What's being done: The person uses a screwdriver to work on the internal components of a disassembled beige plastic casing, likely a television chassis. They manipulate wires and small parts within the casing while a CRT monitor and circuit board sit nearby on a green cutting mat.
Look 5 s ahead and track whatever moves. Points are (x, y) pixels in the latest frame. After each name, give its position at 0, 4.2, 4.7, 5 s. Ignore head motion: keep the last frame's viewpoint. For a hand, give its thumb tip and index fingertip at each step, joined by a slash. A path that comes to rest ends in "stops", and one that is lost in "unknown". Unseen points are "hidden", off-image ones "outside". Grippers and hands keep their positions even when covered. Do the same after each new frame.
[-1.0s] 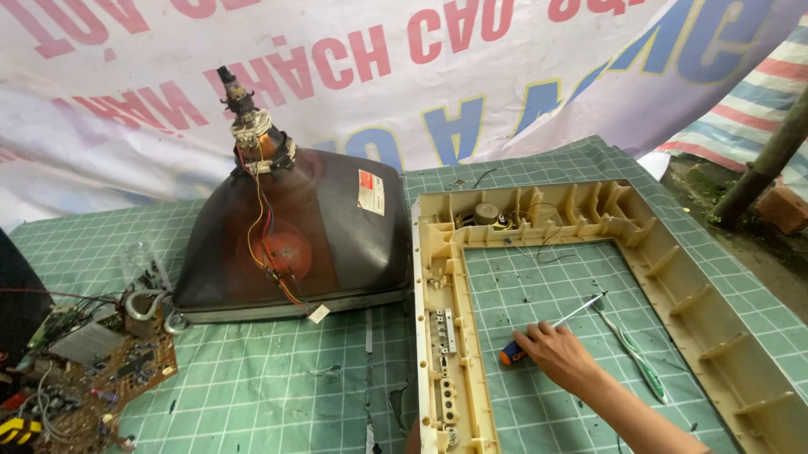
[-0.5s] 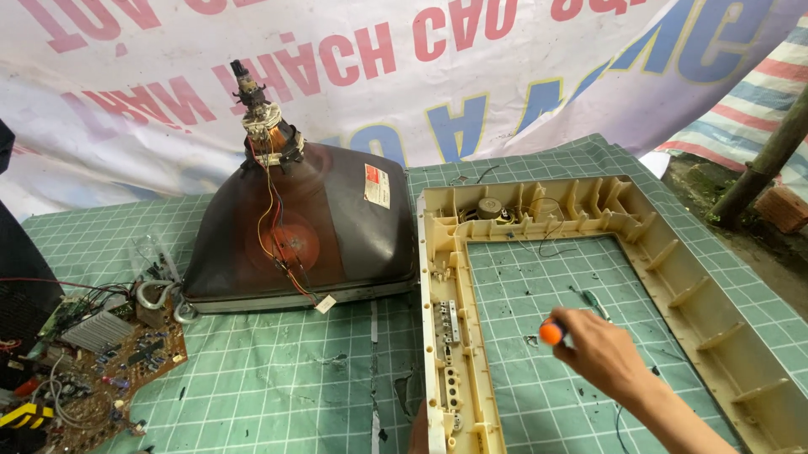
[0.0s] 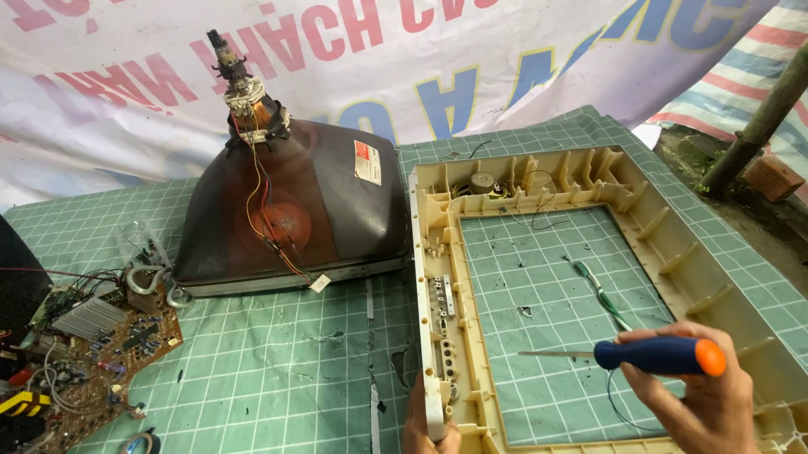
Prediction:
blue and orange screwdriver: (631, 354) (487, 341) (521, 314) (581, 310)
right hand: (621, 368)/(655, 330) (493, 355)/(489, 340) (531, 325)/(527, 310) (604, 333)/(598, 308)

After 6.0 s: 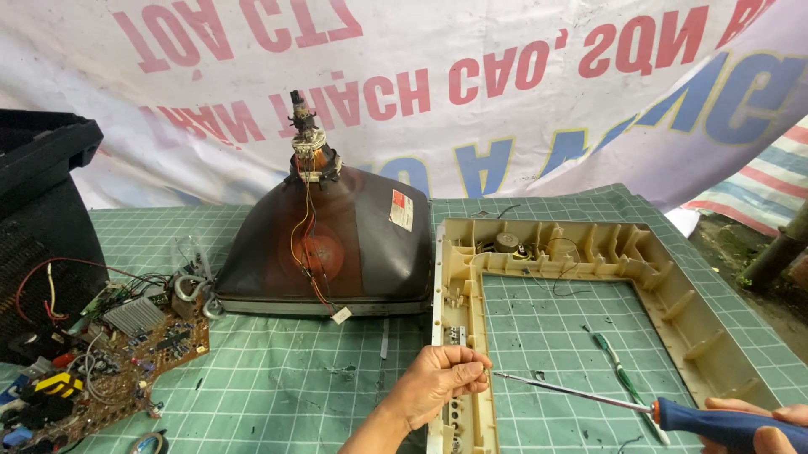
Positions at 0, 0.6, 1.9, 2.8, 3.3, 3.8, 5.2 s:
blue and orange screwdriver: (682, 416) hidden (657, 382) (569, 313) (530, 311) (522, 310) (480, 291)
left hand: (481, 368)/(490, 365) (483, 372)/(491, 367) (490, 346)/(501, 355) (455, 369)/(470, 386) (442, 368)/(440, 406) stops

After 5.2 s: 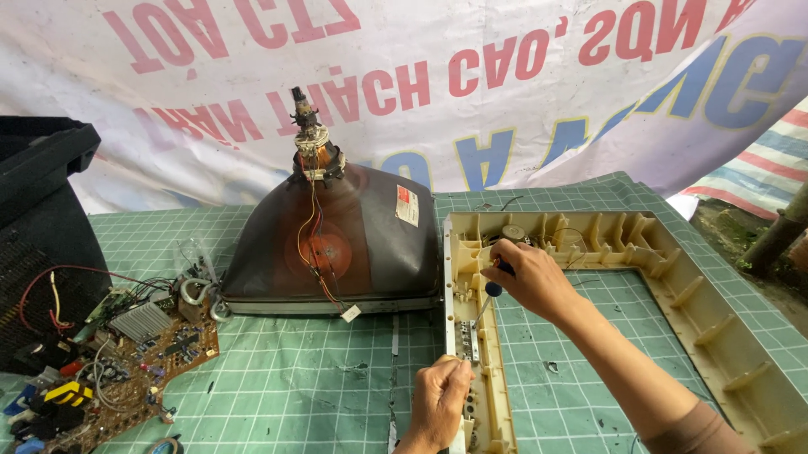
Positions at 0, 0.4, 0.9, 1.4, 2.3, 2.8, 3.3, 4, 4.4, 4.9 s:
right hand: (487, 271)/(496, 263) (474, 268)/(500, 257) (483, 263)/(497, 256) (487, 270)/(494, 256) (488, 268)/(497, 260) (484, 272)/(499, 257) (485, 268)/(483, 251) (481, 272)/(501, 259) stops

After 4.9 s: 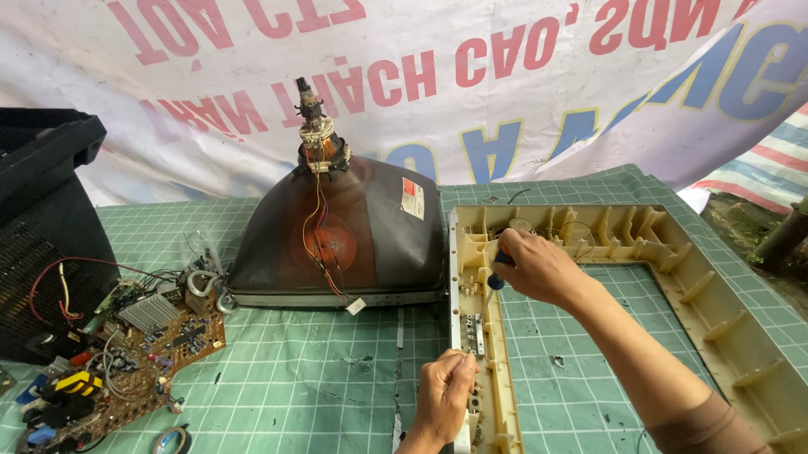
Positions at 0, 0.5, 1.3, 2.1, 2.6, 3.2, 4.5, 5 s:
left hand: (469, 357)/(467, 395) (469, 357)/(465, 397) (470, 357)/(466, 395) (470, 357)/(467, 397) (470, 358)/(467, 396) (470, 357)/(465, 398) (470, 357)/(466, 398) (497, 324)/(489, 307)
right hand: (504, 265)/(507, 254) (492, 252)/(510, 250) (490, 259)/(509, 249) (490, 265)/(509, 254) (497, 268)/(506, 258) (504, 276)/(500, 261) (497, 271)/(493, 251) (478, 262)/(510, 255)

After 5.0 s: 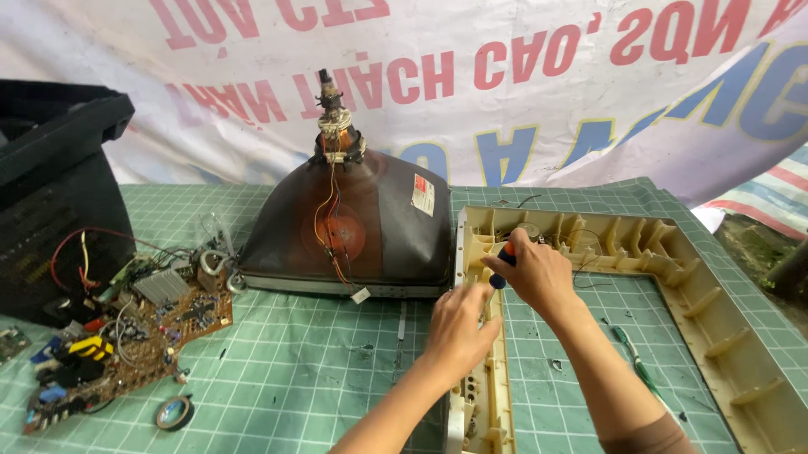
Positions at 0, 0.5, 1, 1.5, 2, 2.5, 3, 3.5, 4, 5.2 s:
blue and orange screwdriver: (499, 277) (504, 259) (505, 260) (497, 262) (492, 262) (499, 260) (487, 261) (489, 259) (500, 265) (591, 341)
left hand: (497, 321)/(490, 304) (501, 262)/(494, 268) (510, 273)/(502, 251) (506, 269)/(501, 265) (509, 275)/(491, 260) (512, 277)/(499, 269) (499, 271)/(486, 259) (498, 267)/(491, 258) (501, 273)/(495, 261) (522, 298)/(490, 251)
right hand: (483, 260)/(515, 255) (491, 253)/(511, 256) (497, 262)/(500, 238) (501, 265)/(493, 244) (488, 265)/(507, 255) (484, 262)/(512, 259) (487, 264)/(501, 254) (486, 263)/(504, 256) (491, 273)/(507, 254) (600, 365)/(598, 360)

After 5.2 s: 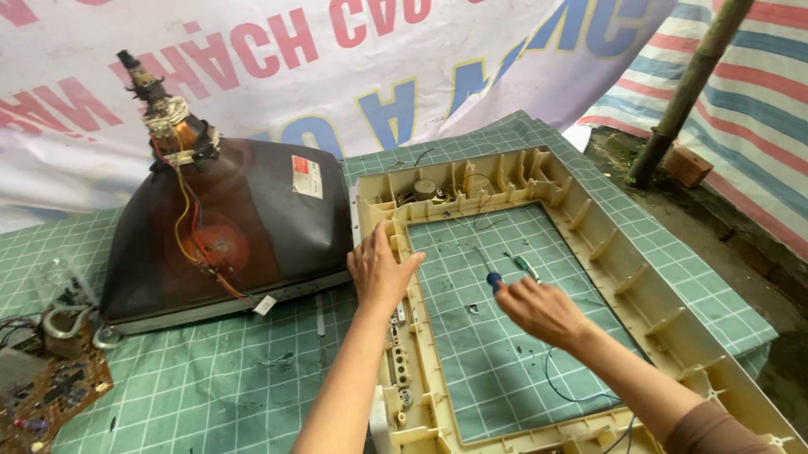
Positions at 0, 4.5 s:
blue and orange screwdriver: (495, 280) (453, 322)
left hand: (425, 260)/(384, 221) (396, 413)/(379, 378)
right hand: (507, 300)/(504, 296) (447, 304)/(446, 305)

